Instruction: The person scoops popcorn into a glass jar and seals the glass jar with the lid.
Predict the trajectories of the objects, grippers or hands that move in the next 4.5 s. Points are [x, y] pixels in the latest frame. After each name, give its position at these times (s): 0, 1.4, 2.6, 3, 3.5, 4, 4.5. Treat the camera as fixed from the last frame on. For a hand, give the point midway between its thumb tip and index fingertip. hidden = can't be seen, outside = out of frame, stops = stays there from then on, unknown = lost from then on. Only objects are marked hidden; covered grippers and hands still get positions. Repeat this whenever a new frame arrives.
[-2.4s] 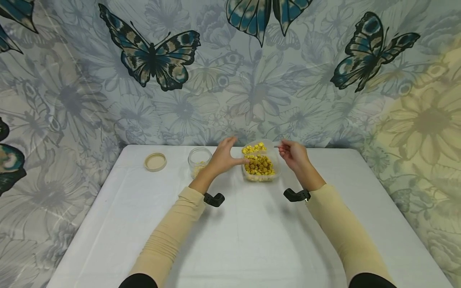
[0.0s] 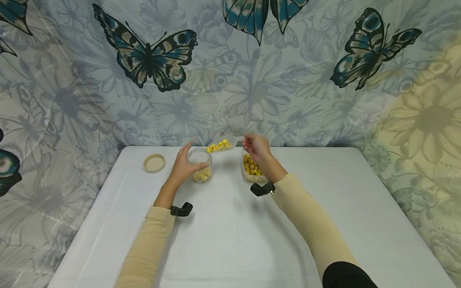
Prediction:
right hand: [251, 134] [239, 124] [237, 124] [240, 125] [242, 125] [245, 123] [247, 123]

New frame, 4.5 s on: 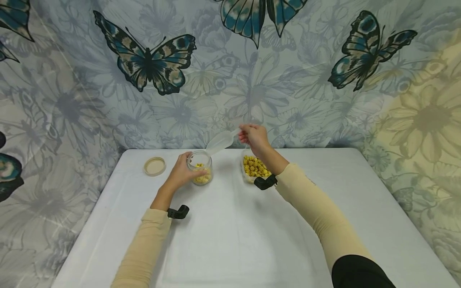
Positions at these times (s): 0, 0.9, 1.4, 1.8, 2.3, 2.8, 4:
clear plastic scoop: [222, 141] [234, 136] [250, 137] [259, 138] [266, 139] [272, 142] [273, 152]
left hand: [204, 161] [209, 151] [221, 150] [231, 151] [244, 158] unknown
right hand: [246, 125] [261, 121] [278, 123] [286, 125] [292, 127] [297, 130] [291, 134]

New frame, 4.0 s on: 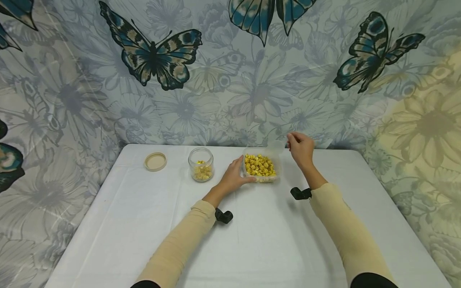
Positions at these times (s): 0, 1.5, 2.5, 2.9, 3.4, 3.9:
clear plastic scoop: [276, 151] [265, 166] [262, 164] stops
right hand: [294, 134] [289, 159] [288, 157] [291, 157] [294, 159] [295, 158]

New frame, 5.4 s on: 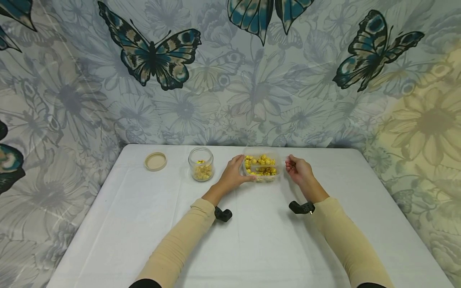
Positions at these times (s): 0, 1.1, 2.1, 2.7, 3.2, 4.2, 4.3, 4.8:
clear plastic scoop: [265, 162] [263, 156] [257, 145] [248, 142] [241, 142] [228, 145] stops
left hand: [256, 166] [256, 163] [248, 149] [235, 145] [222, 145] [206, 155] stops
right hand: [296, 155] [292, 149] [288, 138] [278, 134] [271, 133] [255, 136] [255, 136] [250, 133]

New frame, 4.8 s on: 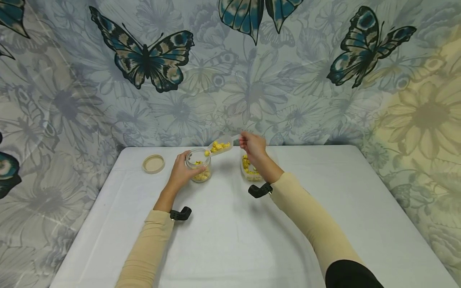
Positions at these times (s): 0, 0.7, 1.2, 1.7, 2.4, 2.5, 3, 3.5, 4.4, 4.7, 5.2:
clear plastic scoop: [222, 146] [215, 141] [217, 142] [218, 142] [219, 143] [219, 143] [219, 143] [219, 142] [236, 134] [244, 133] [254, 134]
left hand: [203, 159] [203, 159] [203, 159] [203, 159] [203, 159] [203, 159] [202, 159] [202, 159] [208, 150] [217, 147] [232, 148]
right hand: [246, 133] [234, 125] [239, 127] [241, 128] [243, 129] [243, 129] [242, 129] [244, 128] [263, 119] [270, 117] [280, 116]

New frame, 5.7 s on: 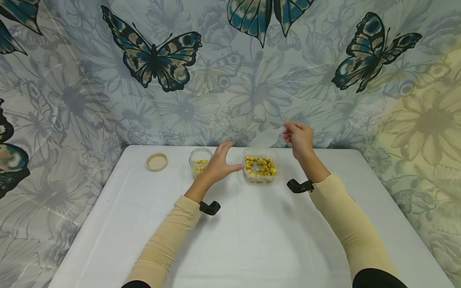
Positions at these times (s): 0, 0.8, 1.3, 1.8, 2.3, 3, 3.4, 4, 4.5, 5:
clear plastic scoop: [267, 138] [277, 146] [278, 154] [275, 156] [269, 164] [263, 164] stops
left hand: [246, 154] [253, 163] [253, 166] stops
right hand: [291, 122] [295, 130] [292, 135] [287, 140] [292, 151] [287, 157] [285, 157] [288, 156] stops

